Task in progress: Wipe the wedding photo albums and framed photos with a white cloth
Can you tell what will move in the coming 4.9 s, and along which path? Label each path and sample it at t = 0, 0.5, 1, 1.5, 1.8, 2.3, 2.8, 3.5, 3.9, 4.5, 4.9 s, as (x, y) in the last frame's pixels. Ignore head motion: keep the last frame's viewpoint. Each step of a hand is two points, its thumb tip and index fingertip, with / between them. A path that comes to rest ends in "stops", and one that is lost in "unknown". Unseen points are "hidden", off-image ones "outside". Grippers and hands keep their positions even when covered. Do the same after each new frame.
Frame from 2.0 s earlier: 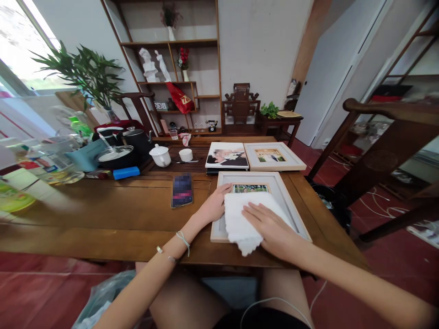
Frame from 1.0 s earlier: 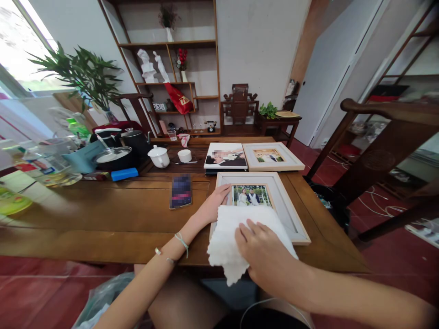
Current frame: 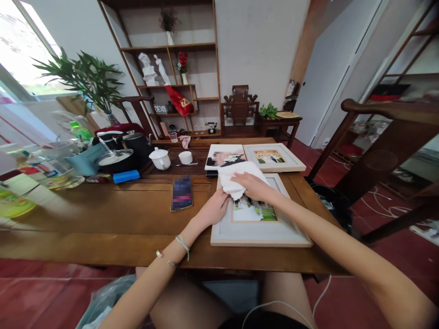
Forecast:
white cloth: (240, 177) (277, 191) (266, 216) (268, 178) (275, 214) (266, 197) (265, 193) (264, 207) (262, 179) (253, 221) (260, 177)
right hand: (247, 189)/(230, 182) (277, 201)/(263, 194) (274, 235)/(250, 214) (267, 189)/(256, 178) (278, 228)/(262, 219) (270, 212)/(256, 194) (265, 204)/(257, 196) (271, 224)/(252, 203) (263, 192)/(253, 180) (267, 236)/(244, 218) (261, 190)/(250, 176)

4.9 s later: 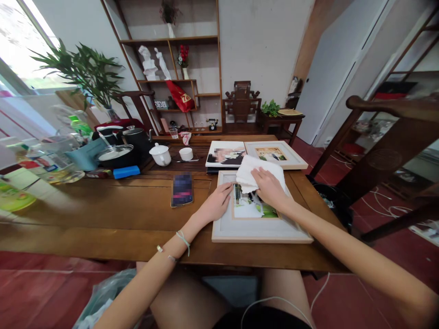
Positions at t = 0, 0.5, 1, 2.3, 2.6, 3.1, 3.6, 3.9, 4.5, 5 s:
white cloth: (261, 175) (250, 227) (265, 186) (265, 171) (253, 195) (257, 200) (237, 172) (248, 174) (274, 214) (271, 176)
right hand: (262, 188)/(252, 174) (250, 240)/(239, 222) (263, 197)/(254, 185) (263, 184)/(254, 172) (249, 213)/(239, 199) (263, 219)/(242, 201) (247, 183)/(227, 170) (254, 185)/(237, 178) (275, 228)/(259, 221) (273, 193)/(260, 177)

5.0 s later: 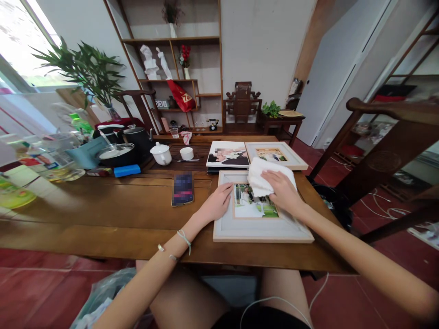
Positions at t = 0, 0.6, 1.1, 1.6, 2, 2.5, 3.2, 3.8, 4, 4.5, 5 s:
white cloth: (272, 176) (273, 218) (273, 177) (277, 221) (268, 198) (265, 189) (265, 181) (249, 221) (246, 227) (263, 185) (242, 175)
right hand: (273, 193)/(260, 177) (279, 231)/(258, 218) (274, 191)/(262, 177) (280, 236)/(264, 228) (271, 214)/(254, 199) (264, 200)/(254, 194) (263, 195)/(252, 180) (235, 243)/(235, 232) (232, 252)/(232, 233) (264, 196)/(250, 183) (246, 183)/(230, 177)

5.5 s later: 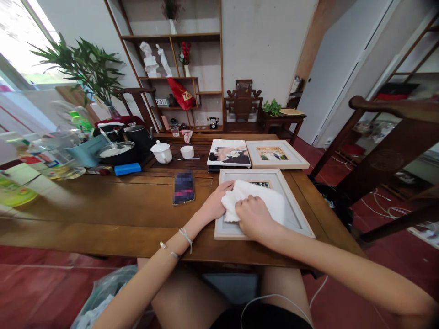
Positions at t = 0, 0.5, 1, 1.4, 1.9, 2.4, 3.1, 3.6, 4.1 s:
white cloth: (254, 202) (261, 196) (279, 186) (268, 224) (263, 170) (257, 238) (257, 188) (249, 196) (245, 176)
right hand: (244, 215)/(241, 211) (267, 212)/(248, 195) (277, 195)/(267, 190) (276, 246)/(251, 222) (268, 186)/(253, 170) (267, 257)/(244, 240) (250, 199)/(246, 186) (253, 199)/(246, 196) (249, 184)/(236, 179)

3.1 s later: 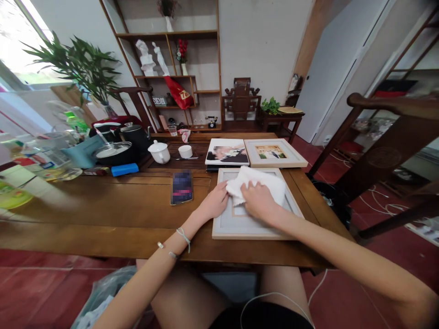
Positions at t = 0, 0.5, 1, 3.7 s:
white cloth: (257, 187) (248, 195) (245, 175) (319, 237)
framed garden wedding photo: (256, 199) (256, 200) (256, 199) (275, 142)
left hand: (231, 194)/(238, 186) (233, 198)/(239, 188) (231, 193)/(237, 189) (252, 144)/(249, 143)
right hand: (250, 198)/(245, 185) (252, 198)/(245, 196) (248, 183)/(236, 179) (303, 152)/(302, 155)

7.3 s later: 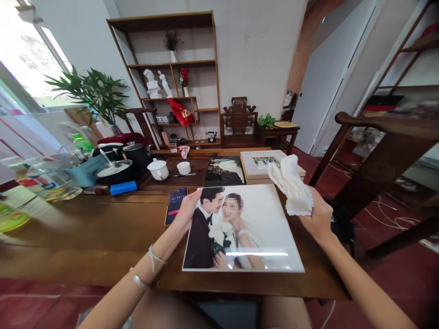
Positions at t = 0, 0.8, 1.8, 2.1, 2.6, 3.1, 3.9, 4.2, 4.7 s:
white cloth: (291, 185) (273, 205) (271, 202) (269, 202) (270, 200) (271, 199) (271, 195) (271, 202) (267, 219)
white wedding album with couple portrait cover: (240, 226) (248, 222) (247, 217) stops
left hand: (206, 189)/(207, 193) (222, 190)/(221, 197) (230, 213)/(230, 202) (229, 212)/(228, 200) (230, 214)/(228, 202) (233, 215)/(227, 200) stops
right hand: (296, 202)/(295, 184) (281, 220)/(263, 203) (277, 218)/(260, 202) (278, 220)/(259, 203) (274, 215)/(259, 203) (274, 212)/(259, 198) (268, 208)/(255, 190) (269, 217)/(254, 200) (270, 241)/(247, 217)

